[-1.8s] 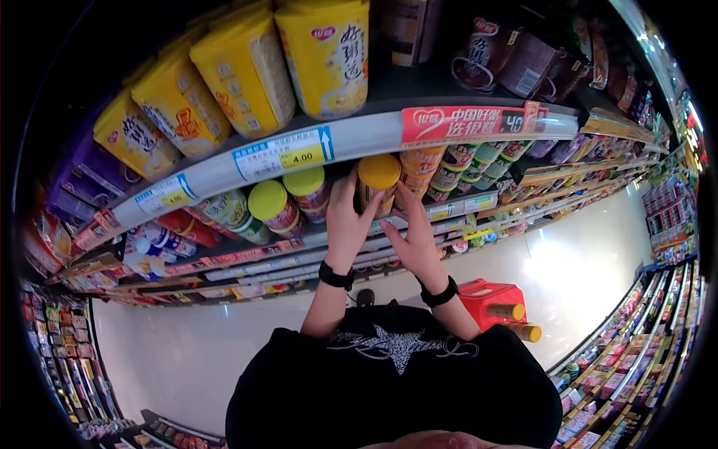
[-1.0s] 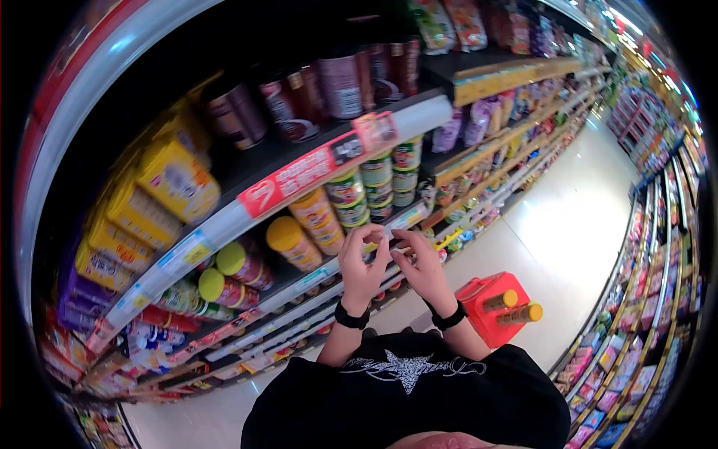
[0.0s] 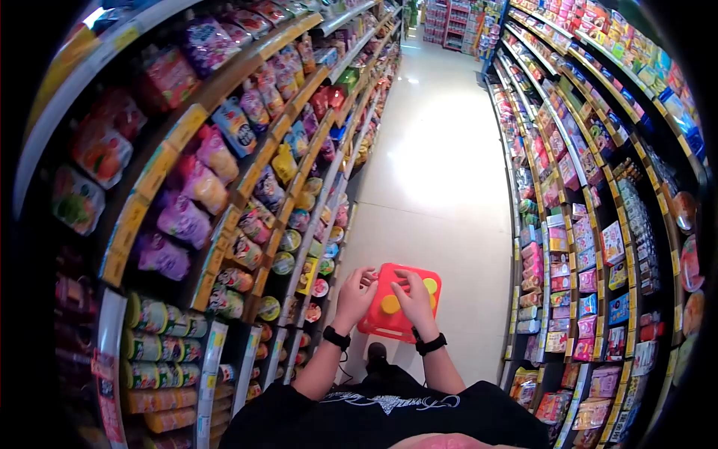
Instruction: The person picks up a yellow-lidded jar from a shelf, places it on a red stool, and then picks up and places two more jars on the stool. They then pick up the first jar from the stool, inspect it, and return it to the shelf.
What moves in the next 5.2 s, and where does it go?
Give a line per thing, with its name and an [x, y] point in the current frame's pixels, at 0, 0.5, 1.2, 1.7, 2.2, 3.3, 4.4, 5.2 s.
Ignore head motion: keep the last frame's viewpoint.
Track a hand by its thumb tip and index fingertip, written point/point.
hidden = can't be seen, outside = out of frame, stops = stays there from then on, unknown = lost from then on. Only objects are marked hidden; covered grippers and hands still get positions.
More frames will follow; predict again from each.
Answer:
yellow-lidded orange jar: [420, 302] [420, 302] [415, 302] [364, 283] [211, 353] [144, 432] [144, 424] [143, 425]
left hand: [376, 283]/[372, 271] [393, 309]/[394, 290] [411, 315]/[410, 292] [364, 296]/[352, 272] [231, 371]/[197, 342] [151, 429]/[135, 424] [163, 426]/[143, 419] [162, 427]/[143, 419]
right hand: [392, 285]/[398, 271] [411, 295]/[421, 280] [411, 309]/[420, 286] [355, 295]/[369, 260] [227, 362]/[209, 329] [163, 445]/[142, 426] outside/[157, 436] outside/[156, 433]

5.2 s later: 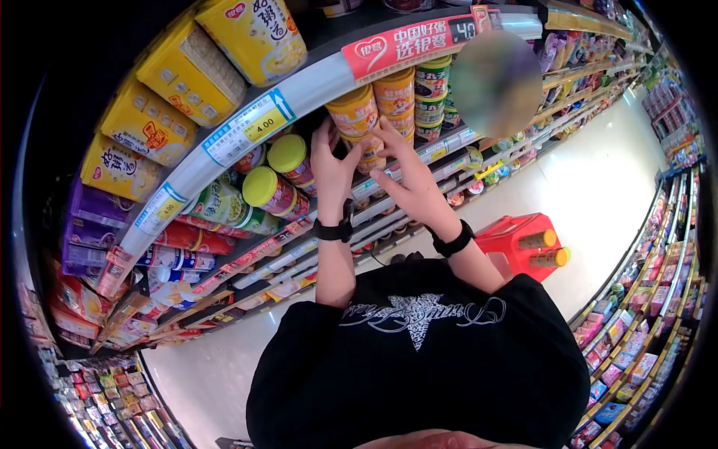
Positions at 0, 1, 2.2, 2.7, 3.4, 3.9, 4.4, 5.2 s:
yellow-lidded orange jar: [553, 258] [553, 258] [553, 258] [553, 258] [553, 258] [553, 258] [553, 260] [621, 219]
left hand: [364, 139]/[334, 116] [359, 142]/[336, 120] [366, 141]/[336, 119] [357, 138]/[313, 129] [547, 172]/[545, 156] [564, 233]/[562, 229] [559, 260]/[558, 253] [617, 224]/[625, 206]
right hand: [375, 176]/[378, 131] [362, 190]/[359, 136] [360, 185]/[373, 128] [396, 170]/[403, 140] [534, 190]/[536, 182] [563, 240]/[565, 240] [553, 266]/[558, 269] [622, 234]/[630, 227]

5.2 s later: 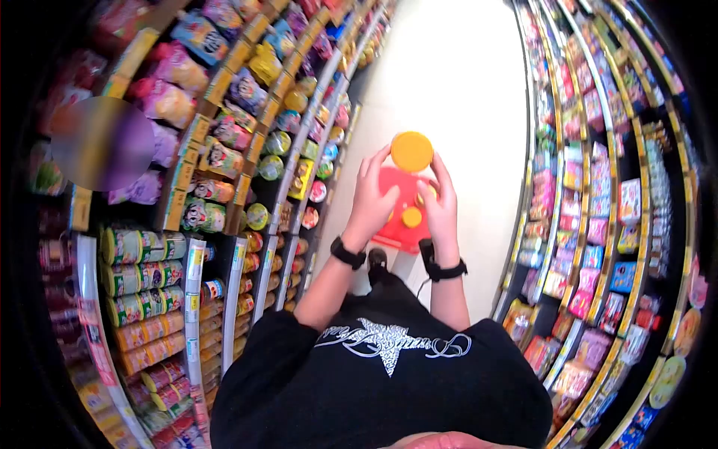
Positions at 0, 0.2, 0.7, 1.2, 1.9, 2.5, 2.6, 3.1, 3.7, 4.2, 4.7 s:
yellow-lidded orange jar: [412, 154] [370, 145] [200, 231] [141, 341] [156, 396] [172, 413] [173, 415] [178, 410] stops
green-lidded pink jar: [156, 379] [156, 379] [156, 379] [156, 379] [156, 379] [156, 379] [153, 378] [147, 393] [152, 406] stops
green-lidded pink jar: [176, 369] [176, 369] [176, 369] [176, 369] [176, 369] [176, 369] [176, 369] [176, 369] [176, 369] [168, 367] [153, 377]
left hand: [392, 187]/[388, 148] [351, 195]/[331, 144] [210, 270]/[160, 252] [153, 360]/[130, 364] [165, 407]/[147, 403] [181, 423]/[162, 421] [182, 424]/[164, 423] [186, 418]/[170, 419] [187, 417]/[171, 415] stops
right hand: [418, 183]/[433, 154] [382, 193]/[402, 139] [235, 284]/[207, 231] [170, 368]/[136, 338] [166, 406]/[145, 392] [160, 389]/[144, 370] [161, 387]/[141, 370] [153, 401]/[133, 384] [157, 411]/[139, 396] [168, 377]/[155, 361] [159, 388]/[144, 366]

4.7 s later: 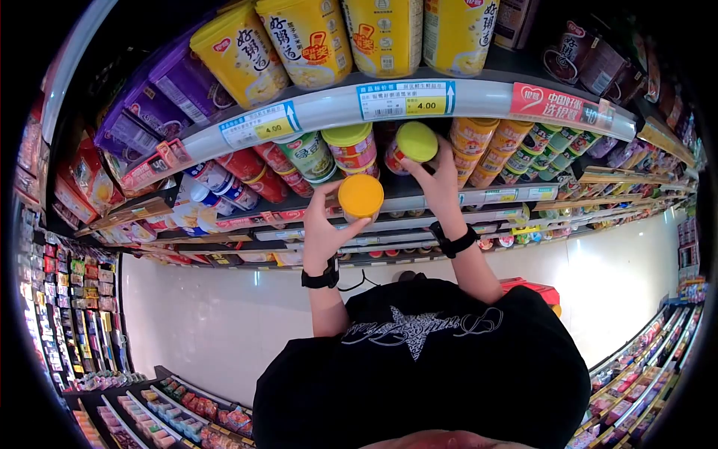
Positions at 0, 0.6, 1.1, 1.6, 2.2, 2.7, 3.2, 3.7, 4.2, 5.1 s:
yellow-lidded orange jar: [467, 158] [467, 158] [467, 158] [467, 158] [467, 158] [457, 150] [451, 134] [462, 138] hidden hidden
yellow-lidded orange jar: [473, 135] [473, 135] [473, 135] [473, 135] [473, 135] [466, 128] [457, 119] [469, 121] hidden hidden
yellow-lidded orange jar: [360, 198] [361, 197] [363, 197] [381, 202] [422, 199] [430, 194] [419, 194] [421, 195] [421, 195] [453, 163]
green-lidded pink jar: [412, 147] [374, 128] [403, 153] [396, 167] stops
yellow-lidded orange jar: [461, 177] [461, 177] [461, 177] [461, 177] [461, 177] [451, 168] [450, 152] [459, 153] hidden hidden
left hand: [367, 219]/[340, 182] [366, 220]/[340, 183] [371, 219]/[344, 182] [385, 225]/[361, 183] [424, 223]/[408, 178] [433, 219]/[416, 174] [422, 218]/[404, 175] [424, 219]/[406, 176] [424, 217]/[407, 175] [462, 174]/[441, 149]
right hand: [403, 161]/[428, 132] [388, 119]/[393, 97] [393, 163]/[414, 136] [399, 183]/[410, 154] [457, 189]/[454, 183] [447, 182]/[445, 176] [422, 165]/[431, 140] [428, 155]/[446, 131] [441, 149]/[457, 130] [463, 186]/[474, 164]

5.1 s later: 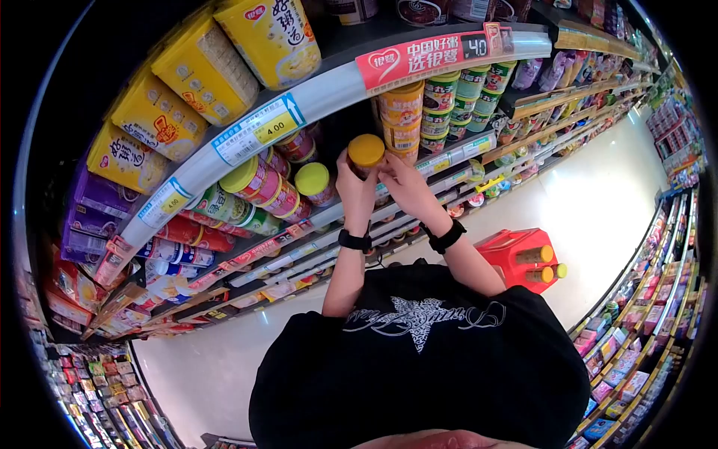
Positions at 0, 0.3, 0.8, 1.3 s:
left hand: [378, 162]/[349, 146] [378, 169]/[349, 150] [405, 163]/[371, 142] [544, 200]/[540, 182]
right hand: [381, 174]/[387, 147] [380, 175]/[387, 152] [423, 170]/[424, 158] [550, 193]/[547, 190]

